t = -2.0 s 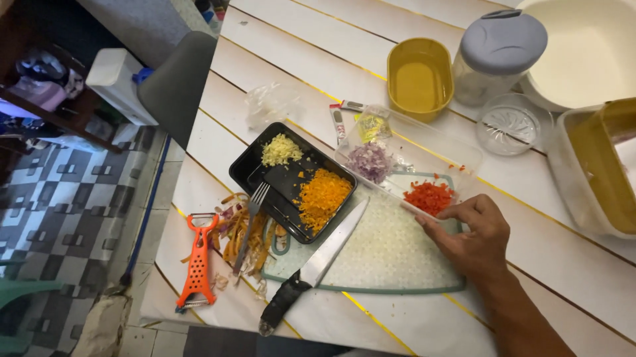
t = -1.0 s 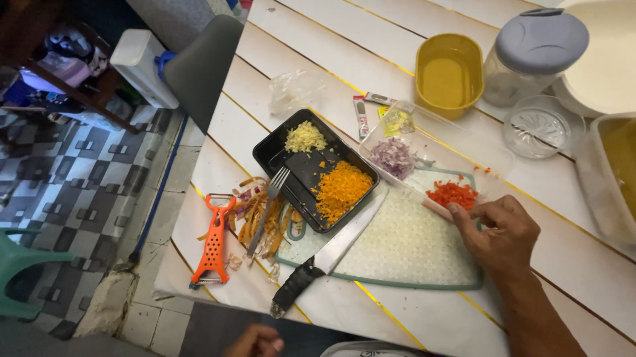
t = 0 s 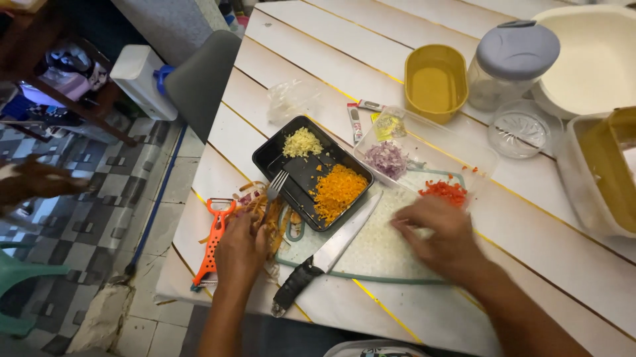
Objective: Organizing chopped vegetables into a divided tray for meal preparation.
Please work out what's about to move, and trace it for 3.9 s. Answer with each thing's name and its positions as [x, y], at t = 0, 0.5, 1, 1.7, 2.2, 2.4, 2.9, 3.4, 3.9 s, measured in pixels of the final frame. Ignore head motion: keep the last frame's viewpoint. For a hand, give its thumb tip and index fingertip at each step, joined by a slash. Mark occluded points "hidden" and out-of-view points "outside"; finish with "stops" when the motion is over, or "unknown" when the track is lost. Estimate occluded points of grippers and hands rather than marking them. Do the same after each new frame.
clear rectangular plastic container: [426, 162] [426, 162] [426, 162] [423, 161] [423, 161] [422, 160] [429, 169] [432, 161] [440, 166]
metal fork: [266, 206] [261, 205] [242, 227] [258, 245] [260, 241] [259, 241] [264, 240] [246, 263] [246, 263]
chopped red pepper: [444, 192] [444, 192] [444, 192] [444, 192] [444, 192] [444, 192] [450, 205] [453, 192] [460, 199]
chopped red onion: [386, 159] [386, 159] [386, 159] [386, 159] [386, 159] [386, 159] [391, 167] [391, 160] [397, 166]
left hand: [264, 228]/[257, 222] [263, 223]/[259, 219] [245, 248]/[241, 240] [255, 261]/[251, 258] [260, 260]/[256, 245] [255, 260]/[251, 243] [270, 250]/[267, 236] [300, 214]/[279, 200] [308, 220]/[281, 195]
right hand: [394, 221]/[391, 218] [363, 226]/[356, 217] [495, 215]/[501, 214] [470, 190]/[485, 184] [465, 191]/[483, 186] [467, 192]/[483, 186] [477, 201]/[494, 193] [480, 185]/[498, 180] [490, 195]/[503, 177]

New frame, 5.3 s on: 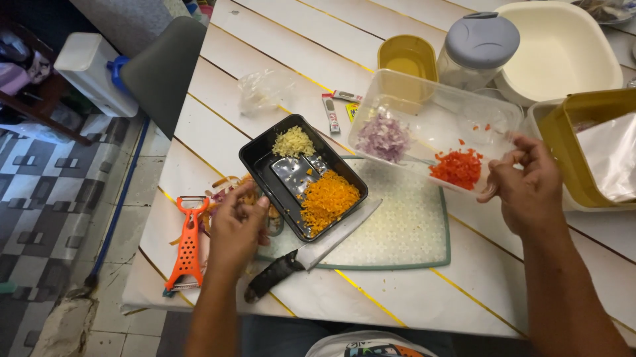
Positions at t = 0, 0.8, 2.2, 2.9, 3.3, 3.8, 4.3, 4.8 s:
clear rectangular plastic container: [435, 129] [305, 191] [220, 205] [210, 214] [205, 215] [205, 217] [196, 221] [196, 220]
black plastic tray: [303, 177] [303, 177] [301, 190] [290, 189] stops
chopped red pepper: [457, 169] [352, 193] [270, 182] [262, 192] [259, 192] [259, 195] [250, 197] [252, 196]
chopped red onion: [384, 137] [276, 220] [222, 239] [207, 246] [202, 249] [202, 250] [195, 252] [195, 253]
minced pale yellow garlic: [292, 143] [292, 143] [303, 155] [296, 153] stops
left hand: [266, 203]/[254, 184] [231, 180]/[249, 167] [145, 226]/[155, 209] [128, 229]/[144, 213] [118, 233]/[135, 219] [116, 233]/[134, 219] [103, 237]/[125, 222] [105, 238]/[128, 223]
right hand: [493, 161]/[507, 139] [371, 170]/[361, 142] [350, 219]/[353, 198] [339, 218]/[335, 197] [331, 235]/[327, 233] [327, 241]/[324, 239] stops

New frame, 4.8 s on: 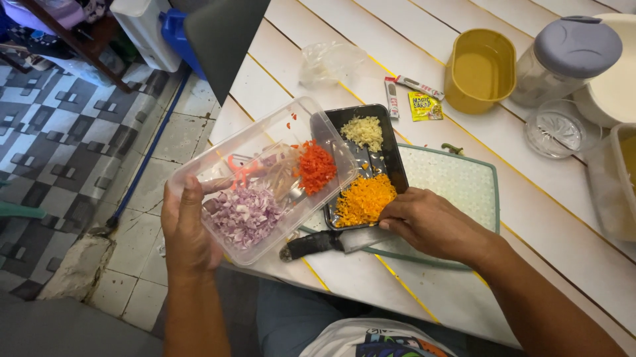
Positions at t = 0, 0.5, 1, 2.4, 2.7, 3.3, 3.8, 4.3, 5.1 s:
clear rectangular plastic container: [263, 179] [261, 179] [257, 179] [260, 176] [258, 179] [267, 176] [275, 171] [277, 171] [304, 176]
chopped red pepper: [315, 167] [313, 166] [309, 166] [305, 164] [305, 168] [312, 165] [318, 160] [319, 170] [332, 180]
chopped red onion: [243, 213] [242, 212] [238, 211] [231, 200] [229, 204] [240, 198] [250, 192] [257, 196] [282, 193]
left hand: [184, 179]/[197, 170] [182, 178]/[196, 167] [176, 179]/[189, 166] [196, 162]/[187, 135] [192, 166]/[183, 139] [213, 161]/[196, 129] [220, 151]/[200, 121] [229, 158]/[207, 129] [268, 153]/[234, 121]
right hand: [384, 225]/[381, 225] [381, 223]/[382, 228] [374, 222]/[376, 227] [371, 153]/[360, 144] [361, 162]/[355, 160] [372, 161]/[362, 155] [358, 144]/[353, 120] [315, 192]/[307, 136] [333, 191]/[338, 177]

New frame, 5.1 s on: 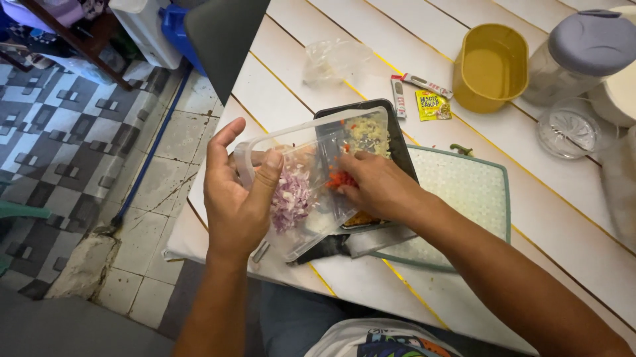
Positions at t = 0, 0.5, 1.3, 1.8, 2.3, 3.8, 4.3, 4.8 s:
clear rectangular plastic container: [313, 178] [311, 173] [293, 161] [292, 155] [290, 149] [320, 163] [339, 171] [335, 160]
chopped red pepper: [340, 179] [345, 176] [336, 168] [333, 158] [331, 149] [340, 162] [376, 172] [370, 162]
chopped red onion: [290, 196] [291, 192] [277, 185] [275, 174] [276, 166] [323, 186] [383, 185] [376, 174]
minced pale yellow garlic: [368, 136] [368, 136] [368, 136] [358, 132] [356, 127] [372, 134] stops
left hand: [276, 156]/[240, 122] [274, 149]/[236, 114] [256, 138]/[216, 107] [256, 133]/[215, 103] [259, 132]/[219, 102] [299, 142]/[263, 111] [298, 132]/[283, 113] [311, 126]/[284, 107]
right hand: [341, 191]/[346, 176] [359, 183]/[350, 172] [371, 189]/[366, 189] [374, 138]/[365, 138] [359, 135]/[353, 121] [347, 151]/[339, 148] [293, 197]/[287, 198] [289, 211]/[289, 206]

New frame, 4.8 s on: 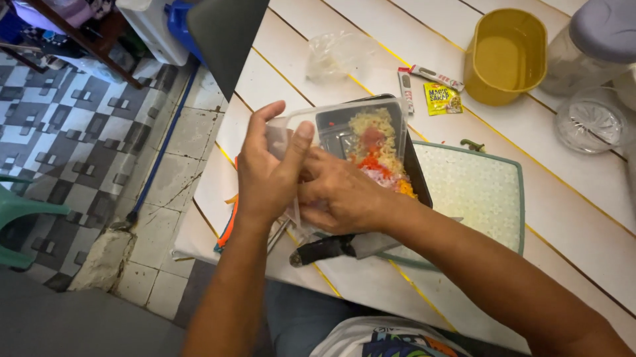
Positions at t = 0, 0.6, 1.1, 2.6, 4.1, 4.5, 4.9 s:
clear rectangular plastic container: [336, 161] [325, 147] [343, 155] [361, 157] [357, 157] [362, 155] [365, 143]
chopped red pepper: [372, 162] [382, 154] [392, 147] stops
chopped red onion: [376, 177] [346, 157] [395, 170] stops
left hand: [309, 127]/[283, 107] [326, 125]/[285, 87] [314, 123]/[292, 95] [328, 134]/[304, 97] [348, 152]/[311, 100] [353, 157]/[316, 101] [363, 164]/[322, 103]
right hand: [290, 212]/[290, 207] [345, 145]/[345, 135] [297, 169]/[287, 154] [326, 217]/[308, 207] [358, 178]/[346, 172] [373, 167]/[361, 165] [371, 156]/[369, 148]

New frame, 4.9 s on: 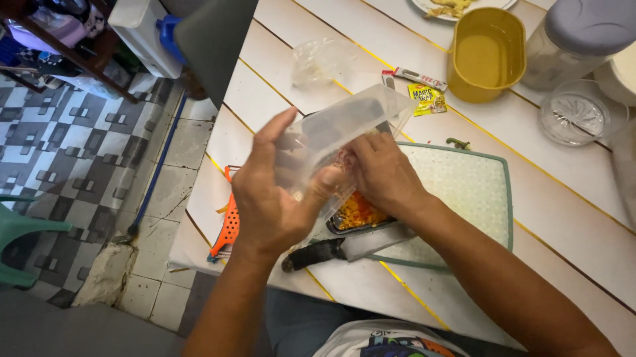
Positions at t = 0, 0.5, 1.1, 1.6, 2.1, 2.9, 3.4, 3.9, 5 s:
clear rectangular plastic container: [336, 151] [341, 142] [330, 146] [316, 147] [320, 150] [337, 154] [331, 151] [320, 148] [333, 152]
left hand: [334, 172]/[292, 114] [344, 179]/[297, 119] [327, 188]/[282, 127] [311, 190]/[264, 130] [314, 197]/[270, 137] [333, 208]/[288, 144] [325, 201]/[276, 140] [304, 192]/[262, 129] [304, 195]/[271, 131]
right hand: [355, 160]/[353, 152] [344, 148]/[346, 133] [342, 158]/[331, 152] [326, 168]/[306, 160] [350, 151]/[329, 136] [342, 147]/[330, 137] [318, 195]/[304, 182] [303, 190]/[297, 187] [294, 216]/[292, 217]

